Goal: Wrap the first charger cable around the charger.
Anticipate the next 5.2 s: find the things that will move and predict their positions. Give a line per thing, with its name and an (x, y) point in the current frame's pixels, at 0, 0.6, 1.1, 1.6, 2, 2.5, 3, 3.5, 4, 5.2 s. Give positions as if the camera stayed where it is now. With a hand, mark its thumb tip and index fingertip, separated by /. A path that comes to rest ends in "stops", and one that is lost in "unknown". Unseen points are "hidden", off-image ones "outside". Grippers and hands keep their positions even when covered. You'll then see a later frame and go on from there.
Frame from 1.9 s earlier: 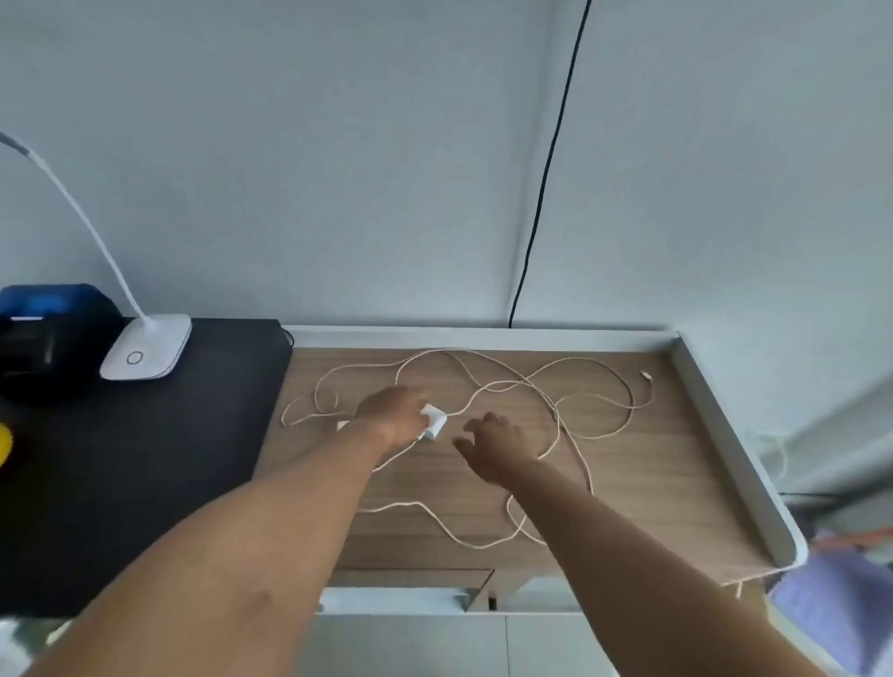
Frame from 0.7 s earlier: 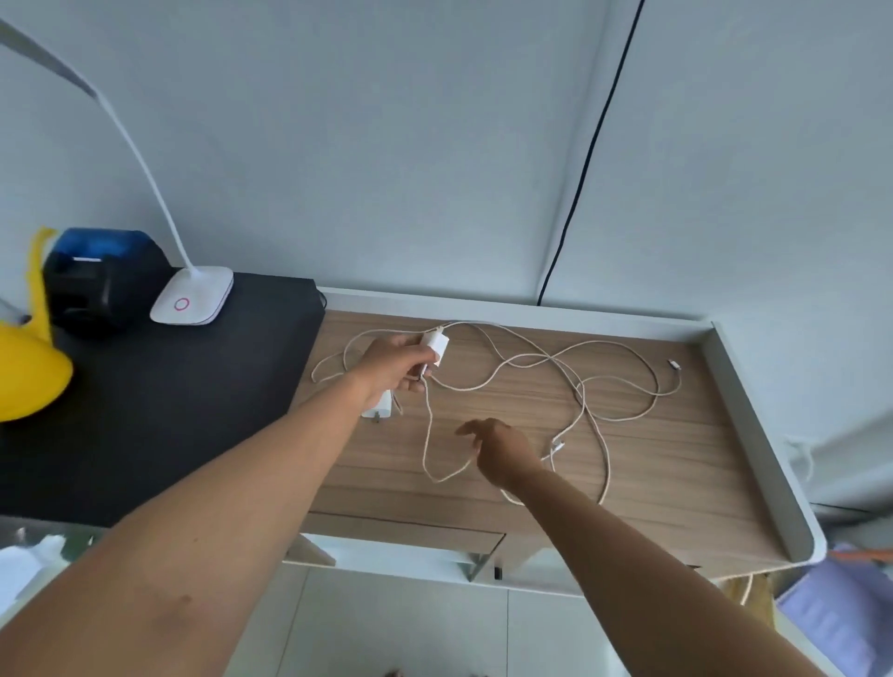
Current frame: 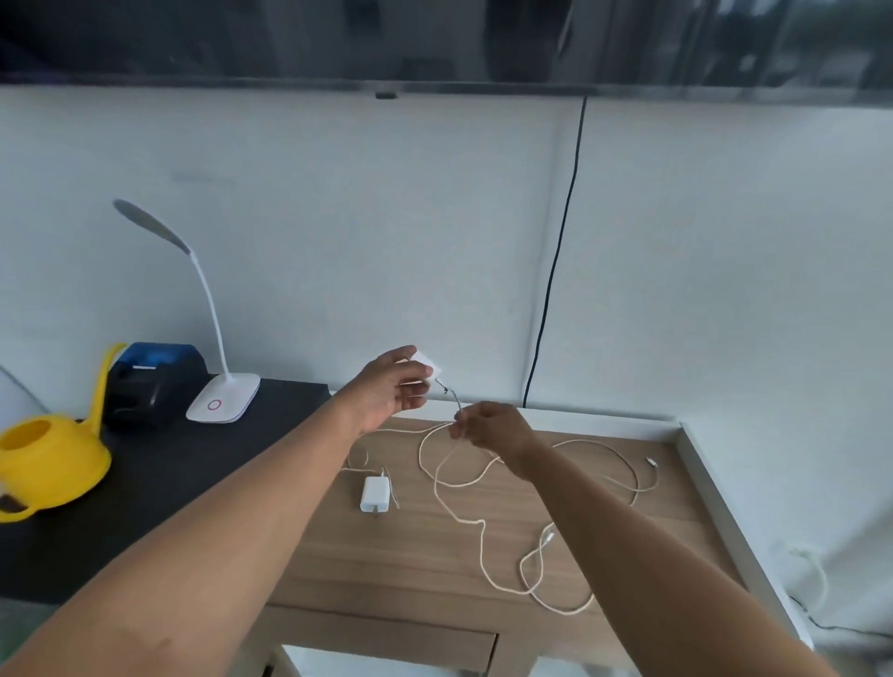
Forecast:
white charger with cable: (426, 367) (411, 385) (381, 368) (342, 358) (364, 357) (389, 382) (391, 386) (344, 368) (349, 359) (380, 376)
left hand: (433, 374)/(424, 354) (434, 349)/(440, 367) (395, 328)/(401, 343) (351, 320)/(361, 323) (379, 316)/(389, 317) (414, 350)/(421, 358) (422, 350)/(429, 360) (366, 332)/(373, 340) (360, 323)/(368, 328) (413, 341)/(416, 352)
right hand: (457, 419)/(456, 424) (464, 342)/(465, 349) (504, 318)/(500, 324) (543, 319)/(537, 322) (488, 355)/(470, 367) (443, 344)/(447, 350) (468, 340)/(465, 346) (530, 340)/(523, 345) (469, 367)/(454, 377) (465, 329)/(457, 336)

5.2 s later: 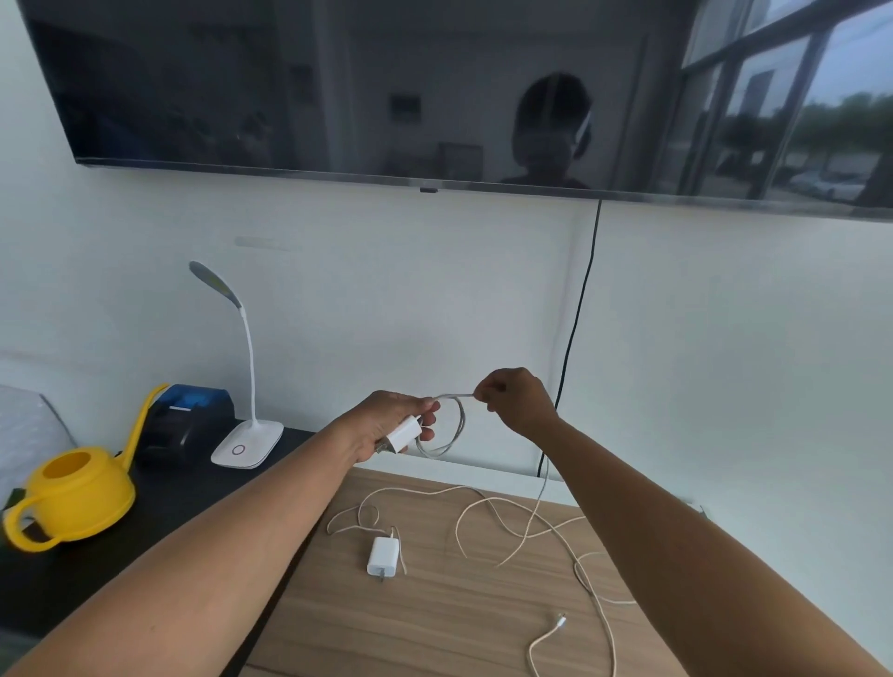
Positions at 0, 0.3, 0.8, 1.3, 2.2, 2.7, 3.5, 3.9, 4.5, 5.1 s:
white charger with cable: (403, 434) (369, 421) (345, 400) (384, 413) (396, 436) (344, 405) (382, 413) (403, 428) (393, 418) (339, 393)
left hand: (436, 403)/(438, 413) (396, 389)/(400, 398) (358, 366)/(365, 372) (407, 380)/(408, 390) (442, 413)/(441, 423) (376, 379)/(376, 385) (412, 383)/(409, 390) (439, 396)/(437, 406) (426, 387)/(422, 399) (349, 359)/(354, 363)
right hand: (485, 394)/(477, 401) (527, 399)/(515, 405) (521, 404)/(514, 408) (464, 394)/(448, 413) (488, 385)/(489, 391) (564, 380)/(554, 382) (473, 390)/(454, 404) (472, 387)/(451, 400) (496, 376)/(492, 382) (544, 378)/(532, 379)

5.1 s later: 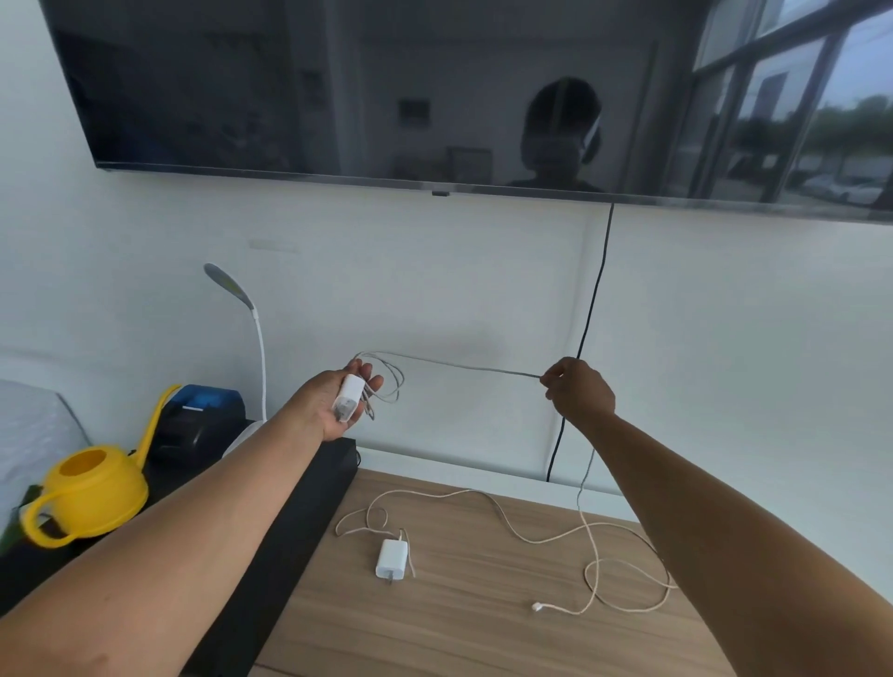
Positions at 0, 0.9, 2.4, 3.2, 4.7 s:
white charger with cable: (350, 395) (402, 414) (352, 400) (413, 427) (402, 434)
left hand: (360, 361)/(365, 365) (431, 380)/(427, 393) (364, 364)/(369, 370) (444, 395)/(443, 409) (436, 399)/(437, 408)
right hand: (554, 382)/(543, 383) (463, 372)/(452, 389) (529, 404)/(526, 408) (468, 388)/(466, 405) (484, 454)/(484, 461)

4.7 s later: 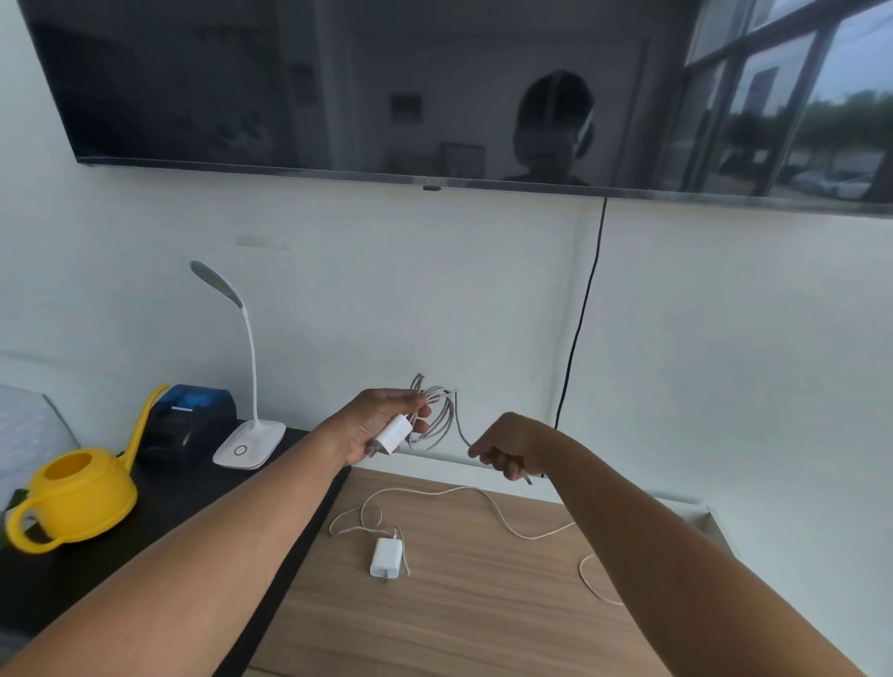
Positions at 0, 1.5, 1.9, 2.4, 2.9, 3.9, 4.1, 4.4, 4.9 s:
white charger with cable: (395, 433) (454, 518) (456, 536) (456, 579) (453, 613) (457, 549) (467, 518) (474, 475) (472, 425)
left hand: (429, 397)/(430, 406) (493, 486)/(487, 501) (494, 518)/(481, 525) (470, 562)/(467, 569) (469, 569)/(460, 589) (463, 517)/(474, 538) (460, 511)/(471, 522) (473, 478)/(475, 479) (466, 432)/(468, 421)
right hand: (478, 452)/(479, 459) (502, 496)/(499, 496) (510, 531)/(498, 515) (498, 567)/(499, 551) (496, 579)/(488, 570) (483, 524)/(475, 530) (489, 492)/(483, 500) (486, 445)/(494, 453) (492, 440)/(482, 447)

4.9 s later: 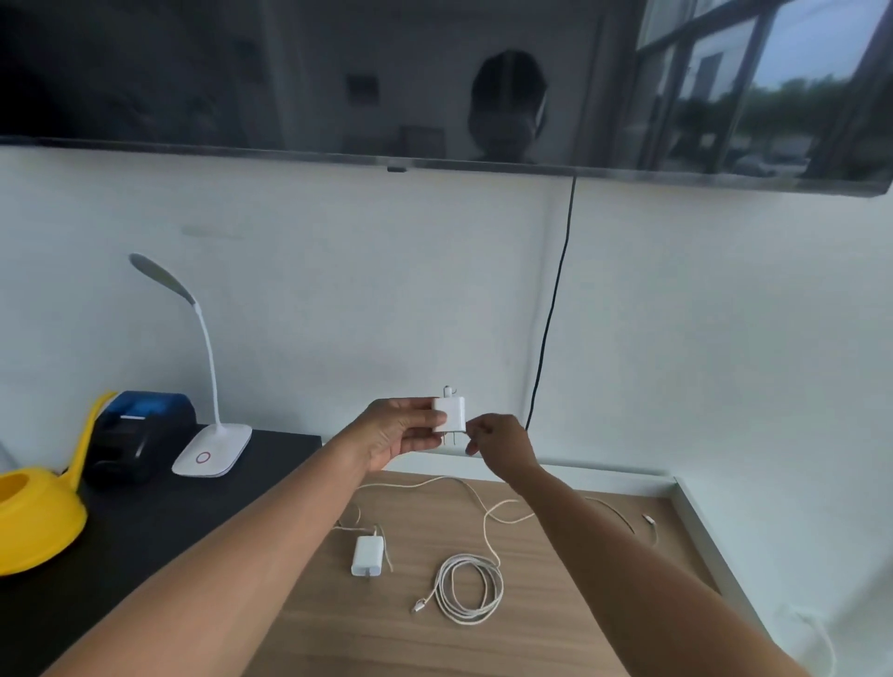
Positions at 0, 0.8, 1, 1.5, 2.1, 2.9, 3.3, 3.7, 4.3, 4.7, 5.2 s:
white charger with cable: (449, 415) (437, 402) (439, 403) (451, 423) (462, 420) (426, 390) (435, 395) (447, 413) (458, 405) (435, 387) (425, 395)
left hand: (444, 422)/(445, 410) (435, 406)/(430, 389) (435, 406)/(431, 389) (444, 428)/(445, 406) (452, 424)/(454, 405) (420, 394)/(416, 383) (430, 397)/(427, 383) (437, 414)/(437, 401) (448, 408)/(454, 401) (426, 393)/(425, 388) (422, 394)/(417, 383)
right hand: (470, 428)/(461, 435) (447, 438)/(440, 445) (452, 428)/(442, 436) (453, 391)/(467, 401) (464, 395)/(483, 413) (441, 419)/(435, 429) (449, 414)/(445, 424) (452, 378)/(473, 401) (474, 390)/(478, 413) (445, 419)/(446, 439) (432, 423)/(428, 439)

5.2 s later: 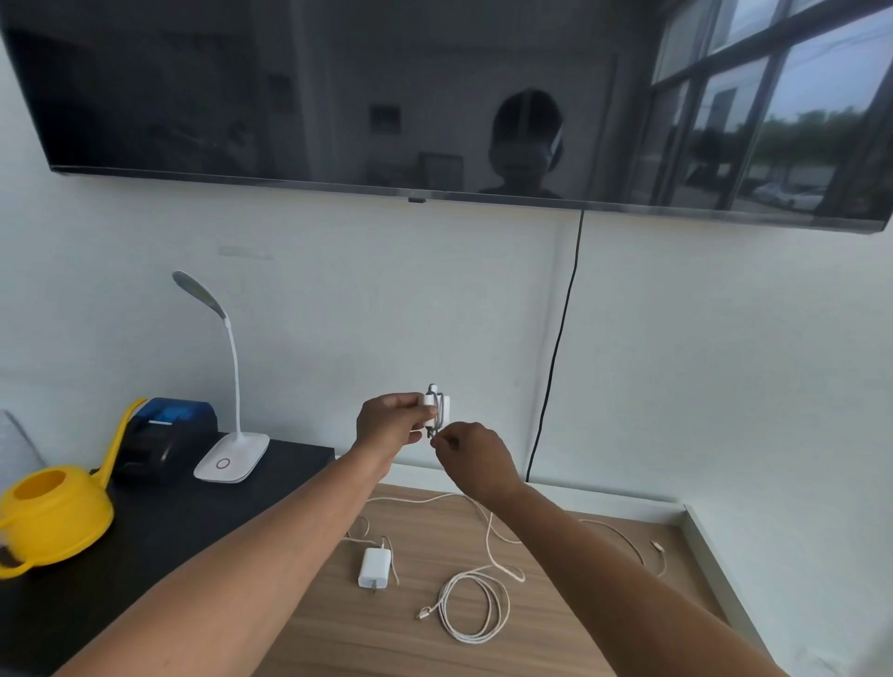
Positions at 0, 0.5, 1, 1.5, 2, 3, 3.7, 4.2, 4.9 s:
white charger with cable: (437, 410) (454, 433) (470, 438) (474, 426) (451, 400) (482, 420) (447, 401) (445, 409) (467, 430)
left hand: (433, 409)/(429, 398) (448, 431)/(449, 417) (460, 435)/(472, 423) (461, 423)/(469, 412) (442, 400)/(440, 398) (469, 418)/(474, 397) (436, 401)/(434, 392) (436, 403)/(436, 392) (456, 426)/(465, 414)
right hand: (442, 437)/(438, 453) (459, 399)/(464, 414) (469, 393)/(481, 405) (488, 411)/(495, 426) (454, 432)/(457, 453) (501, 415)/(480, 419) (453, 440)/(444, 444) (462, 422)/(459, 434) (479, 396)/(482, 404)

